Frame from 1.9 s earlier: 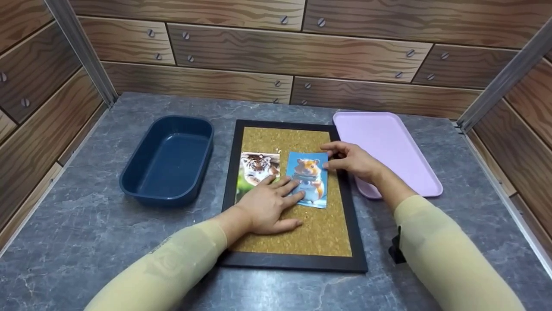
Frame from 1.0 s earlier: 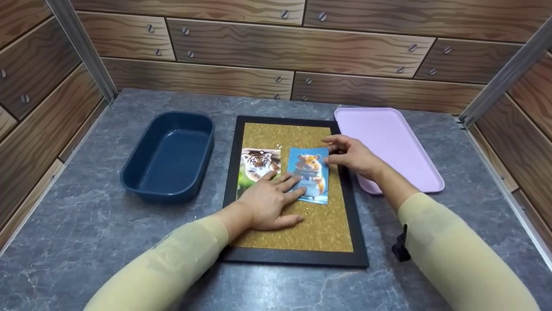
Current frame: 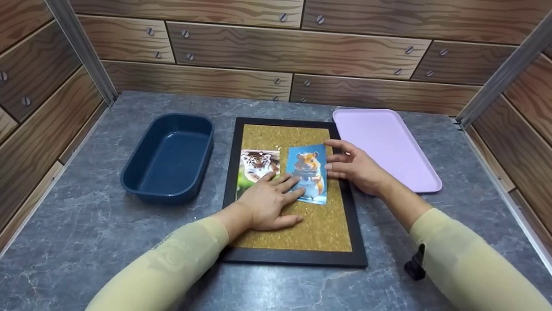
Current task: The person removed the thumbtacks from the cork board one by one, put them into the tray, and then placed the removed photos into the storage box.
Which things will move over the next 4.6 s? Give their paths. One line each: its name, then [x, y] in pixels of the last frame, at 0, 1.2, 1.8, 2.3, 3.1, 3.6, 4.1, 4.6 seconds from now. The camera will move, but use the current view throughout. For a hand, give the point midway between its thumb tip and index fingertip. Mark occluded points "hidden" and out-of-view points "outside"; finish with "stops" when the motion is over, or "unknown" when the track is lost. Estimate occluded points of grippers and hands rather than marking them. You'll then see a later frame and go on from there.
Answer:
blue hamster photo: [307, 175] [307, 174] [306, 174] [307, 173] [307, 169] [307, 164] [306, 160] [303, 159]
right hand: [332, 159] [329, 174] [329, 175] [329, 175] [331, 170] [332, 167] [330, 163] [327, 162]

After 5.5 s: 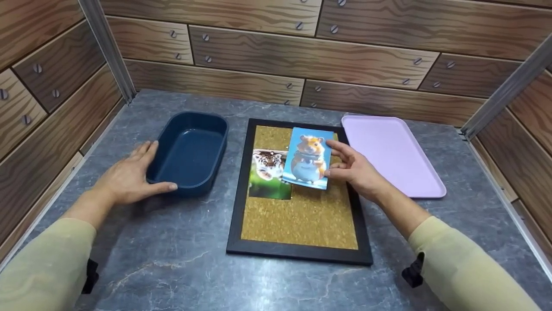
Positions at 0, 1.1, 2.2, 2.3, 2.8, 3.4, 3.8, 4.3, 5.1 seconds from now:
blue hamster photo: [309, 157] [290, 150] [254, 132] [252, 131] [242, 128] [238, 127] [229, 128] [222, 128] [214, 129]
right hand: [331, 161] [315, 153] [281, 137] [280, 136] [269, 133] [265, 132] [257, 132] [251, 132] [242, 133]

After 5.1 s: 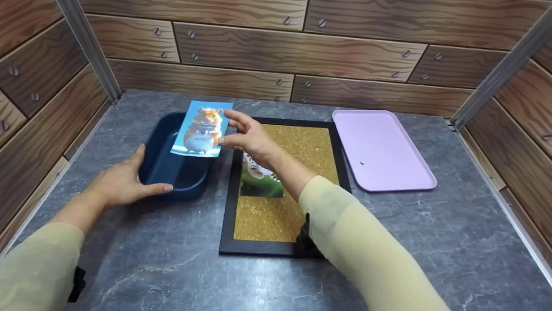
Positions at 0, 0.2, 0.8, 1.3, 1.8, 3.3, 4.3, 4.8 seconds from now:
blue hamster photo: [203, 129] [202, 130] [195, 136] [187, 138] [184, 140] [182, 158] [177, 162] [177, 162]
right hand: [232, 131] [230, 132] [223, 137] [215, 139] [213, 140] [206, 148] [226, 135] [258, 126]

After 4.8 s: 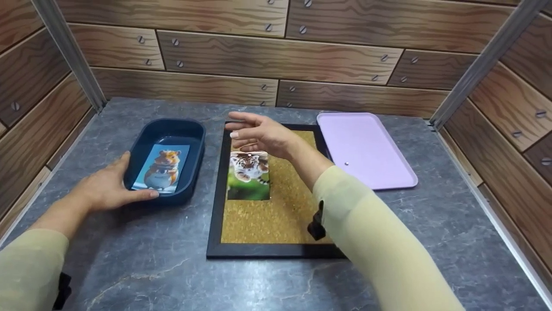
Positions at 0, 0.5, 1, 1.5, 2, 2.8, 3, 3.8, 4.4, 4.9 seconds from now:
left hand: [154, 174] [155, 174] [174, 164] [227, 175] [257, 190] [262, 204] stops
right hand: [242, 130] [268, 132] [278, 135] [279, 139] [277, 140] [272, 143] [272, 143] [262, 151] [259, 156] [258, 158]

